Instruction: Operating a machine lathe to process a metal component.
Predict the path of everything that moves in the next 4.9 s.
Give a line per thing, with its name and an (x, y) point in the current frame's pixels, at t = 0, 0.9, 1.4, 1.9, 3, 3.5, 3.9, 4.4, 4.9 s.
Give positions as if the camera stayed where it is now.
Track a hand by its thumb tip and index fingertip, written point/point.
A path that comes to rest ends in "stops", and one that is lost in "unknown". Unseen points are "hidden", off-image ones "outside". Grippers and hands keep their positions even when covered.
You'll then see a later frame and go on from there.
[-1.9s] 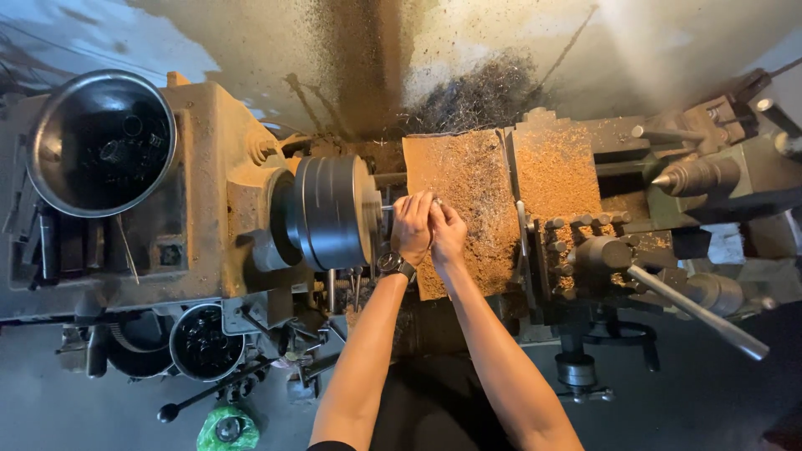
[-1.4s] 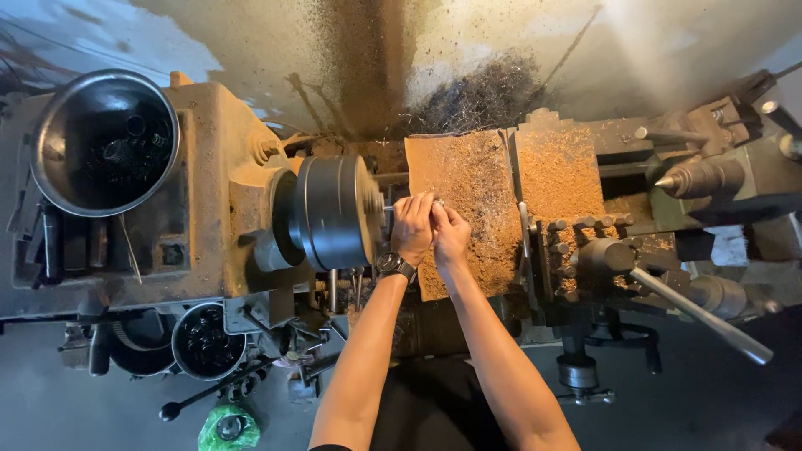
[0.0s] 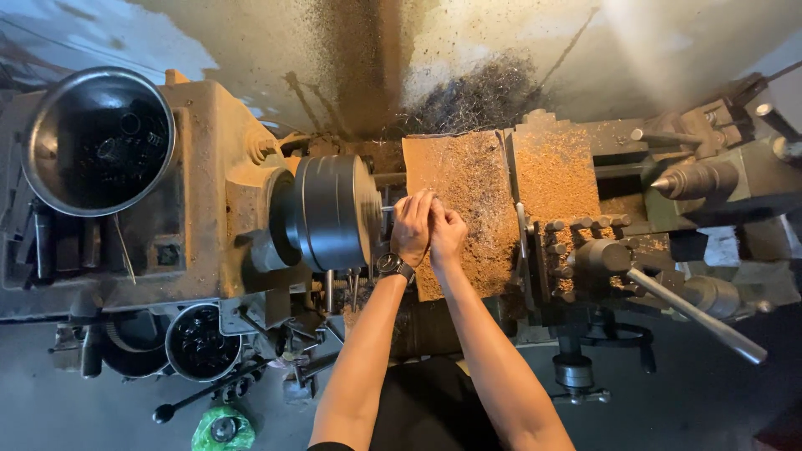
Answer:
left hand: (431, 205)/(431, 191) (432, 205)/(431, 192) (432, 206)/(433, 193) (437, 236)/(433, 213) (440, 221)/(430, 196) (435, 208)/(433, 196) stops
right hand: (437, 203)/(431, 208) (437, 203)/(428, 210) (441, 204)/(435, 204) (455, 202)/(453, 205) (453, 204)/(452, 190) (440, 207)/(437, 197) (437, 206)/(432, 200) stops

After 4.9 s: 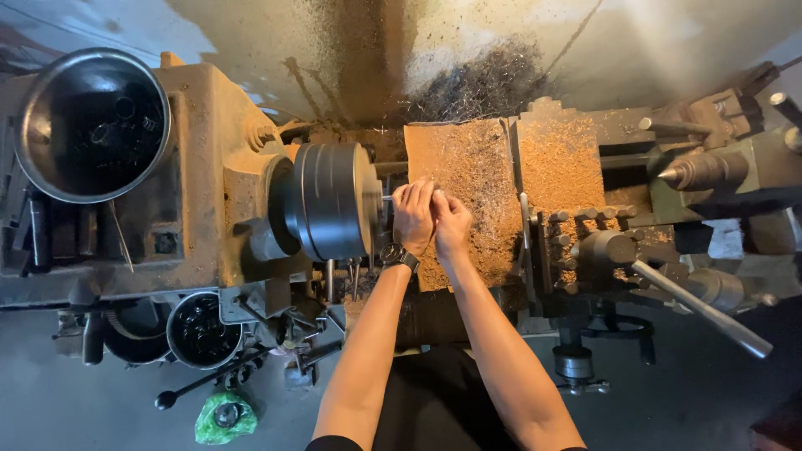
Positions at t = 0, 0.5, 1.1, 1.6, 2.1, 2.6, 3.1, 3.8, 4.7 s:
small dark metal ring: hidden hidden hidden hidden hidden hidden hidden (452, 281) (38, 139)
left hand: (433, 195)/(431, 182) (433, 195)/(432, 178) (435, 197)/(434, 182) (434, 198)/(432, 182) (432, 195)/(431, 178) (433, 194)/(434, 181) (433, 196)/(433, 181) (451, 295)/(453, 274) (59, 122)/(47, 128)
right hand: (439, 193)/(432, 195) (438, 192)/(433, 195) (440, 195)/(434, 189) (438, 194)/(432, 194) (438, 192)/(432, 196) (439, 194)/(433, 195) (439, 192)/(432, 190) (476, 282)/(502, 256) (395, 330)/(391, 308)

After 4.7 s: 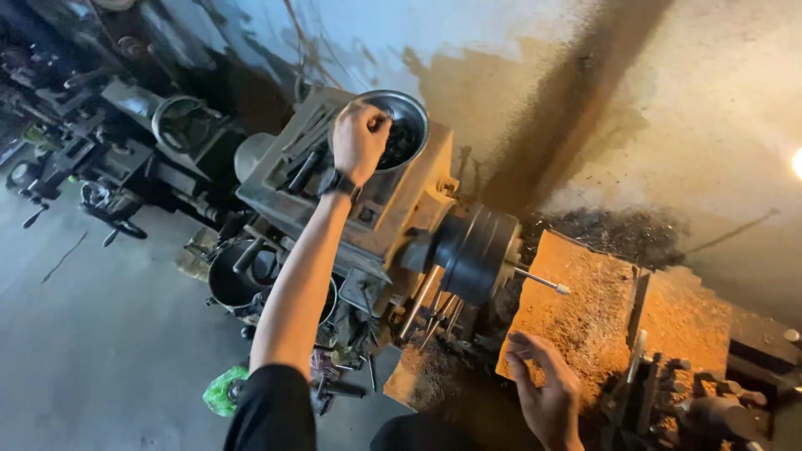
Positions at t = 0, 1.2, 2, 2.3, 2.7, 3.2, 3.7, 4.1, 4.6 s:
small shiny metal sleeve: hidden (404, 357) (429, 348) (457, 373) (457, 372) (481, 374) (581, 314) (569, 287) hidden
left hand: (391, 119)/(383, 120) (299, 296)/(297, 285) (337, 332)/(340, 338) (446, 382)/(452, 379) (355, 331)/(353, 340) (335, 338)/(336, 341) (548, 326)/(554, 309) (560, 293)/(572, 270) (564, 284)/(571, 271)
right hand: (512, 355)/(519, 335) (402, 367)/(404, 349) (423, 356)/(424, 336) (459, 382)/(458, 360) (448, 382)/(455, 363) (474, 383)/(478, 365) (584, 315)/(589, 310) (565, 292)/(566, 285) (564, 286)/(556, 286)

